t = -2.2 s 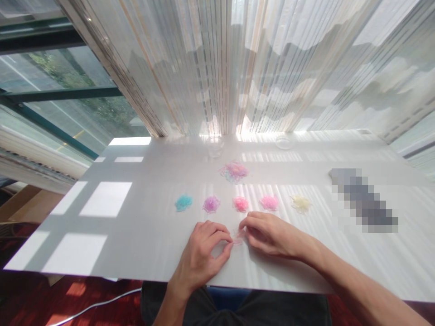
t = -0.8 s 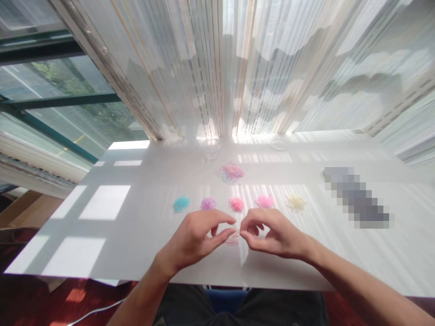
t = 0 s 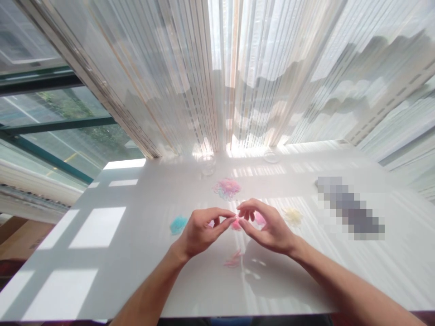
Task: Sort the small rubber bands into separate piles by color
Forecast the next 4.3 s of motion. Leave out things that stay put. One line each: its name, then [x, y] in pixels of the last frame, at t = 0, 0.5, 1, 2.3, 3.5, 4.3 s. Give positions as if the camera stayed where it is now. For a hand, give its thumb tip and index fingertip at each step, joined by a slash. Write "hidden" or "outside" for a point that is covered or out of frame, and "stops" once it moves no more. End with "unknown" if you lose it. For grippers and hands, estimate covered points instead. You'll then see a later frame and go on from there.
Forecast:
right hand: [239, 220]/[237, 212] [241, 218]/[239, 221] [242, 217]/[240, 219] [240, 218]/[239, 220] [240, 217]/[236, 213] [239, 218]/[236, 218]

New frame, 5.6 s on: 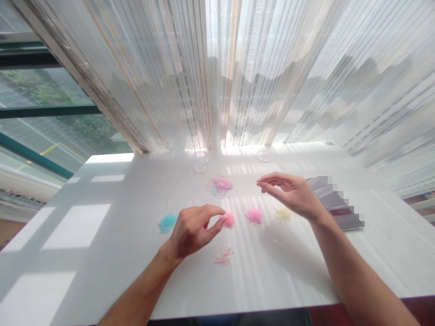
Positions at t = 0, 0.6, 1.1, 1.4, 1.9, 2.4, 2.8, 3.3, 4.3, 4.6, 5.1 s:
yellow rubber band: [258, 184] [279, 204] hidden hidden hidden hidden hidden hidden hidden hidden hidden
coral-pink rubber band: hidden hidden hidden hidden hidden hidden hidden [235, 249] [223, 252] stops
left hand: [223, 217]/[223, 217] [225, 217]/[226, 219] [216, 210]/[219, 212] [215, 239]/[219, 237] [223, 257]/[225, 253] [220, 254]/[223, 255] [222, 255]/[222, 257] [219, 255]/[220, 258] [218, 255]/[220, 255] stops
right hand: [259, 186]/[257, 185] [281, 202]/[279, 206] [282, 196]/[276, 200] [260, 200]/[251, 199] [237, 250]/[233, 254] [233, 251]/[232, 253] [233, 252]/[233, 254] [242, 249]/[242, 253] [229, 251]/[229, 254] [227, 256]/[226, 251] [227, 251]/[227, 254]

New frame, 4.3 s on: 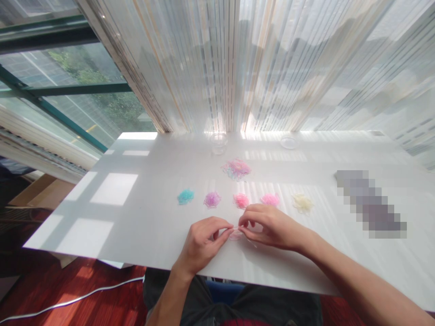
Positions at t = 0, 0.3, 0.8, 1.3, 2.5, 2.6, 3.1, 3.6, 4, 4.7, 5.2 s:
coral-pink rubber band: [236, 228] [235, 227] [234, 228] [236, 227] [248, 199] [247, 199] hidden hidden hidden hidden hidden
right hand: [242, 228]/[241, 231] [239, 232]/[238, 228] [240, 228]/[239, 230] [242, 226]/[239, 229] [253, 201]/[251, 204] [252, 202]/[251, 205] [250, 204]/[245, 202] [247, 231]/[245, 230] [246, 229]/[242, 233] [239, 231]/[239, 233] [242, 227]/[240, 229]

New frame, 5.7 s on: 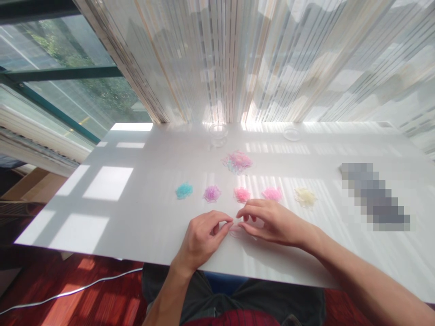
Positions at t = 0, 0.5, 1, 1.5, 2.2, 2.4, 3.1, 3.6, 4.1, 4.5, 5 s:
yellow rubber band: [235, 222] [234, 221] [235, 219] [236, 219] [237, 220] [238, 220] [309, 171] [310, 187] hidden hidden hidden
right hand: [242, 223]/[238, 222] [242, 222]/[237, 224] [240, 223]/[237, 224] [242, 222]/[239, 224] [245, 221]/[242, 224] [246, 222]/[243, 224] [309, 172]/[311, 178] [314, 184]/[311, 188] [308, 176]/[301, 178] [246, 231]/[244, 227] [241, 225]/[241, 229]

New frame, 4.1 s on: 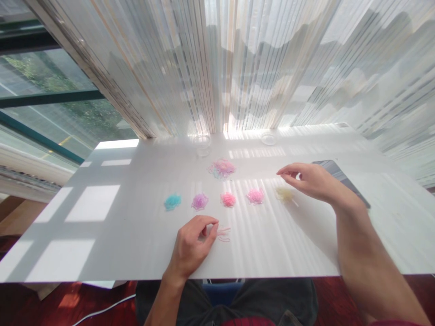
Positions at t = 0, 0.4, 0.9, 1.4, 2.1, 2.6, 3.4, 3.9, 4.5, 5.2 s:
left hand: [214, 225]/[217, 225] [215, 236]/[221, 230] [217, 232]/[220, 234] [218, 231]/[221, 232] [217, 229]/[220, 231] [217, 230]/[220, 230] [217, 229]/[220, 227] [222, 231]/[220, 225] [217, 228]/[220, 225] [217, 228]/[220, 225]
right hand: [282, 176]/[278, 179] [233, 234]/[232, 230] [229, 229]/[229, 233] [227, 232]/[227, 234] [229, 228]/[229, 230] [229, 228]/[229, 229] [230, 226]/[229, 228] [229, 226]/[229, 229] [228, 227]/[225, 227] [227, 226]/[226, 228]

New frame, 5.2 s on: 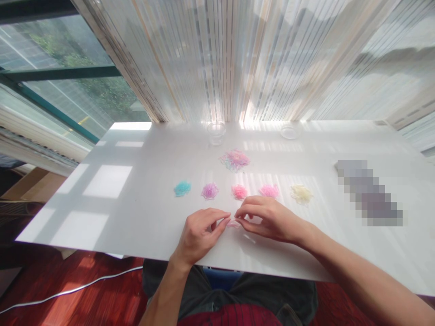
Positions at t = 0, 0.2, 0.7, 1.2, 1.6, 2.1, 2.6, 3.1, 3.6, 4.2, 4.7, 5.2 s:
yellow rubber band: [233, 216] [233, 216] [232, 217] [233, 217] [232, 215] [232, 217] [235, 218] [276, 180] [302, 184] hidden hidden hidden
right hand: [239, 219]/[236, 222] [239, 220]/[237, 222] [237, 223]/[234, 220] [239, 221]/[234, 222] [239, 221]/[233, 221] [239, 221]/[235, 221] [241, 218]/[239, 222] [279, 184]/[279, 187] [305, 181]/[304, 186] [272, 187]/[266, 191] [239, 225]/[239, 227] [242, 222]/[240, 225]

